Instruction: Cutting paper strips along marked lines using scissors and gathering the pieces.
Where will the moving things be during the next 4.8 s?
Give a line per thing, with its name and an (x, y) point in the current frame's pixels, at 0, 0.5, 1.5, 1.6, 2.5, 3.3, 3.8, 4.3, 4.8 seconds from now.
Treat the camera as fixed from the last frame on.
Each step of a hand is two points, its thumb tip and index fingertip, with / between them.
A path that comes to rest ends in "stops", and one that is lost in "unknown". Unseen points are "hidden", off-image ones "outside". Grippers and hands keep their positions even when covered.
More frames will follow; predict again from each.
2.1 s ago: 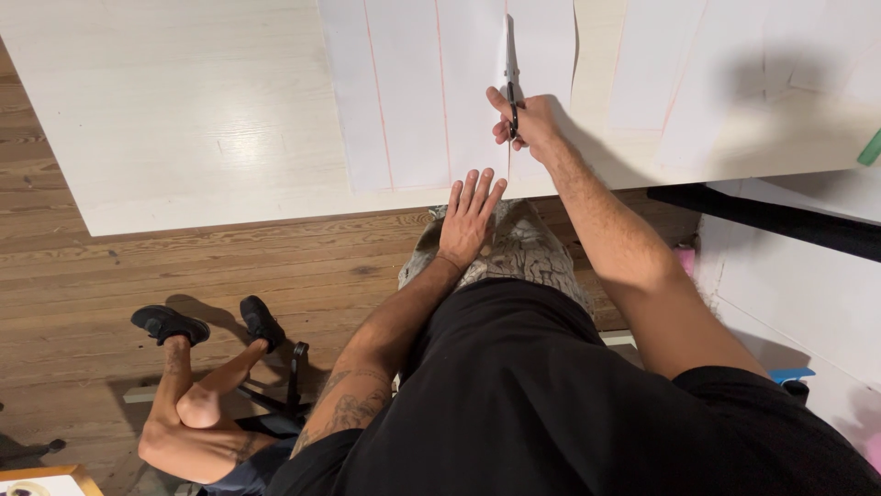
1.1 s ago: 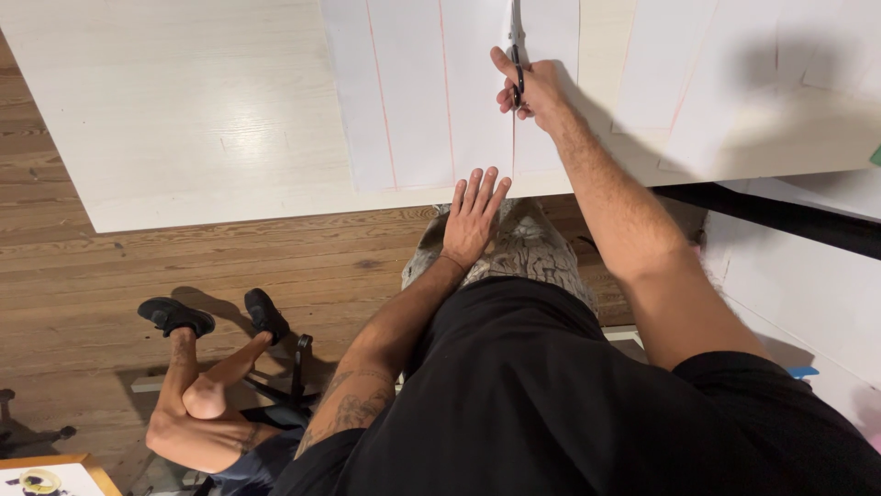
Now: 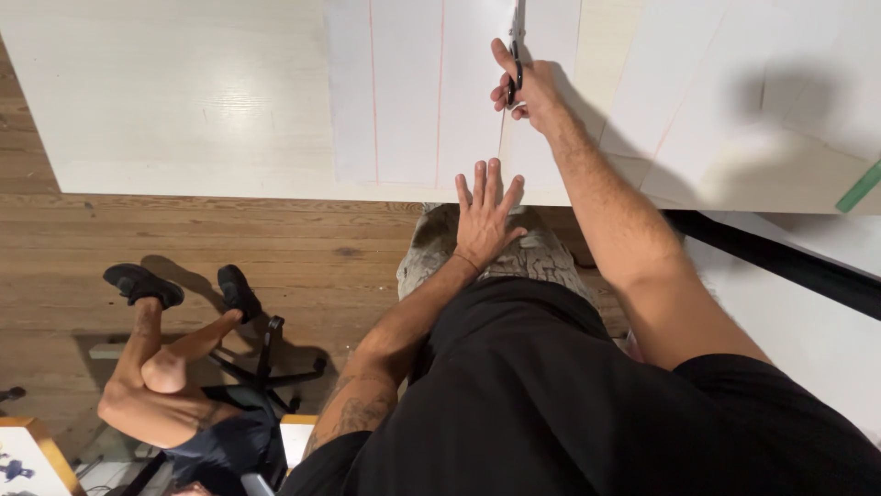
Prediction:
black-handled scissors: (515, 44) (516, 39) (576, 92) (586, 142) (476, 252) (461, 230) (461, 230) (459, 224) (458, 210)
narrow white paper strip: (352, 83) (352, 83) (352, 83) (352, 83) (378, 137) (389, 127) (386, 97) stops
white paper strip: (471, 80) (471, 80) (471, 80) (471, 80) (495, 164) (485, 177) (474, 172) stops
white paper strip: (407, 83) (407, 83) (407, 83) (407, 83) (429, 130) (442, 126) (440, 96) stops
left hand: (525, 233)/(519, 174) (528, 232)/(519, 176) (545, 213)/(531, 148) (533, 211)/(519, 145) (461, 236)/(440, 193) (452, 238)/(432, 194) (434, 222)/(453, 195) (447, 226)/(452, 193) (462, 236)/(453, 193)
right hand: (493, 47)/(497, 85) (492, 35)/(500, 77) (544, 121)/(567, 132) (568, 177)/(582, 183) (457, 266)/(467, 267) (436, 246)/(450, 252) (436, 245)/(449, 256) (434, 237)/(442, 248) (431, 219)/(444, 241)

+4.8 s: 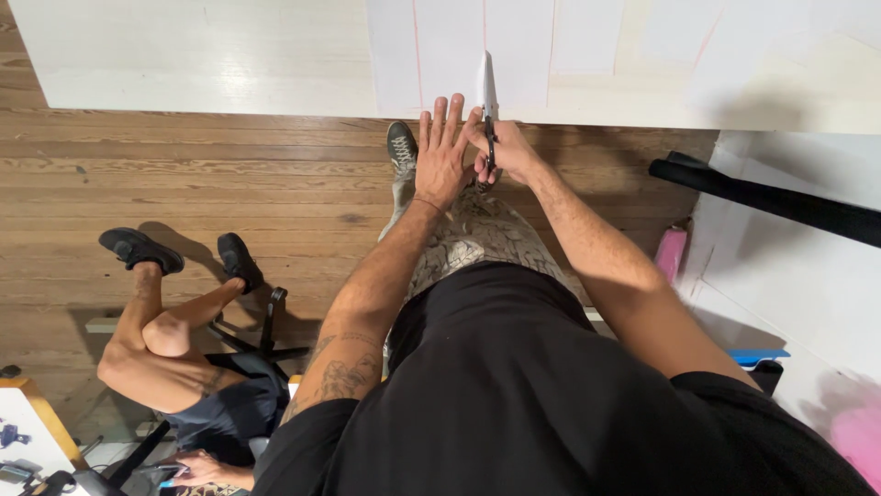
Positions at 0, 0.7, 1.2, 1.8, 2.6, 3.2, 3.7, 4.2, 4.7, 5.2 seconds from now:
black-handled scissors: (489, 116) (485, 94) (488, 66) (490, 25) outside outside outside (512, 95) (448, 153) (436, 154)
narrow white paper strip: (395, 52) (395, 52) (395, 52) (395, 52) (395, 52) (395, 52) (395, 52) outside (418, 23) (411, 46)
white paper strip: (519, 52) (519, 52) (519, 52) (519, 52) (519, 52) (519, 52) outside (543, 29) stops
white paper strip: (452, 51) (452, 51) (452, 51) (452, 51) (452, 51) (452, 51) (452, 51) outside (476, 32) (468, 54)
left hand: (485, 164)/(478, 108) (482, 161)/(478, 114) (475, 167)/(477, 113) (478, 160)/(481, 106) (478, 159)/(482, 105) (482, 159)/(477, 108) (485, 151)/(478, 100) (448, 132)/(413, 53) (431, 152)/(422, 89) (426, 162)/(420, 110)
right hand: (459, 126)/(472, 155) (458, 94)/(469, 126) (459, 70)/(473, 104) (460, 28)/(474, 66) outside/(478, 10) outside outside (486, 108)/(508, 147) (425, 162)/(439, 185) (410, 162)/(422, 184)

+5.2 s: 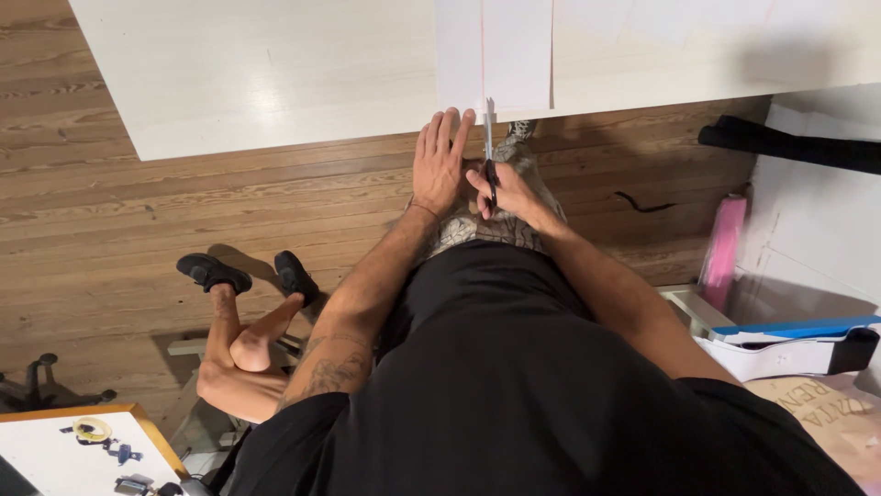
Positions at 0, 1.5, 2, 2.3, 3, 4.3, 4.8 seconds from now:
black-handled scissors: (490, 158) (485, 153) (486, 136) (486, 127) (487, 122) (497, 116) (491, 111)
left hand: (475, 166)/(468, 115) (465, 152)/(476, 113) (483, 155)/(477, 114) (498, 165)/(487, 117) (496, 150)/(489, 120) (519, 133)/(508, 100) (518, 135)/(504, 99)
right hand: (466, 169)/(478, 190) (458, 163)/(474, 191) (459, 151)/(473, 172) (459, 138)/(479, 166) (465, 144)/(484, 162) (471, 130)/(496, 152) (468, 131)/(493, 149)

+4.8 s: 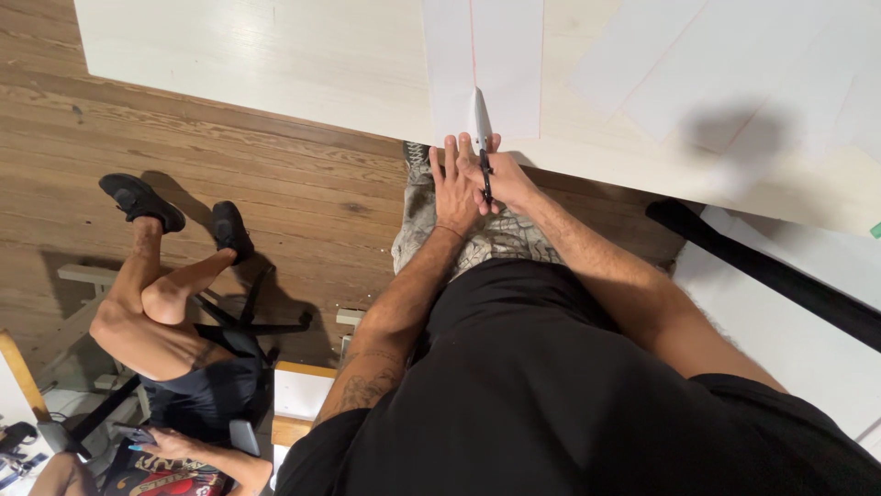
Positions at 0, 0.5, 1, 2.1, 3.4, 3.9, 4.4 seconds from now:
black-handled scissors: (483, 149) (483, 127) (484, 98) (481, 26) outside (577, 42) (598, 159)
narrow white paper strip: (449, 66) (449, 66) (449, 66) (449, 66) (449, 66) outside outside
white paper strip: (508, 66) (508, 66) (508, 66) (508, 66) (508, 66) (508, 66) (503, 6)
left hand: (500, 175)/(497, 139) (498, 178)/(482, 143) (500, 173)/(482, 154) (495, 166)/(498, 135) (486, 172)/(495, 135) (465, 152)/(430, 73) (477, 158)/(495, 116)
right hand: (457, 161)/(474, 185) (456, 141)/(474, 165) (455, 112)/(474, 143) (448, 38)/(474, 75) outside (560, 89)/(581, 58) (589, 191)/(605, 165)

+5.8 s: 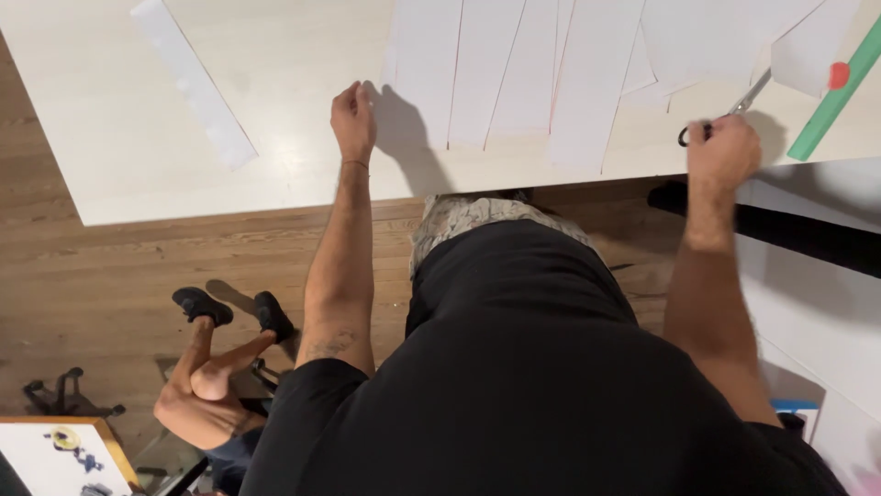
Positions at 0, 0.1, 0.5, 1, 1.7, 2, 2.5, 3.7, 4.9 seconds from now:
black-handled scissors: (730, 116) (737, 111) (716, 132) stops
bunch of white paper pieces: (551, 72) (551, 72) (521, 51) (550, 22) (549, 38) (528, 63) (508, 70) (539, 68) (506, 78)
wide white paper pattern pieces: (674, 41) (674, 41) (674, 41) outside outside outside (642, 25) (625, 84) (629, 30)
left hand: (360, 89)/(358, 82) (379, 73)/(376, 69) (509, 68)/(500, 57) (517, 27)/(482, 17) (553, 64)/(478, 56) (515, 93)/(476, 105) (493, 89)/(469, 93) (529, 86)/(506, 53) (519, 99)/(508, 66)
right hand: (694, 122)/(711, 127) (657, 113)/(677, 108) (561, 85)/(575, 60) (622, 44)/(657, 15) (682, 10)/outside outside (666, 53)/(681, 27) (659, 87)/(674, 102) (559, 109)/(561, 99)

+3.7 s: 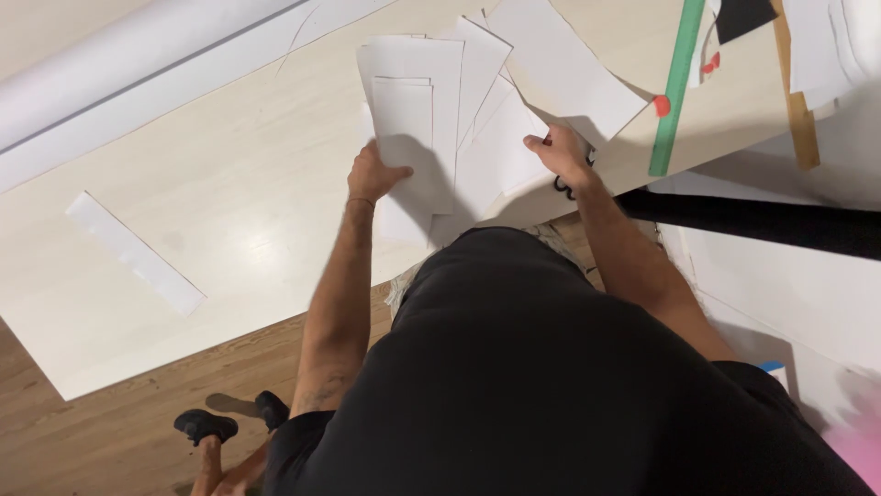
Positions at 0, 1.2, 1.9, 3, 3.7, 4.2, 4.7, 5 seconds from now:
bunch of white paper pieces: (434, 138) (400, 162) (393, 155) (340, 155) (328, 167) (316, 165) (347, 181) (354, 180)
wide white paper pattern pieces: (498, 145) (481, 107) stops
left hand: (414, 174)/(387, 151) (410, 185)/(390, 164) (387, 221)/(349, 205) (328, 153)/(317, 149) (309, 178)/(313, 179) (302, 190)/(307, 204) (313, 205)/(355, 210) (350, 200)/(344, 200)
right hand: (526, 141)/(544, 147) (442, 187)/(444, 177) (405, 182)/(412, 186) (383, 206)/(388, 197) (407, 218)/(409, 212) (450, 171)/(463, 160) (367, 215)/(352, 188) (396, 230)/(400, 211)

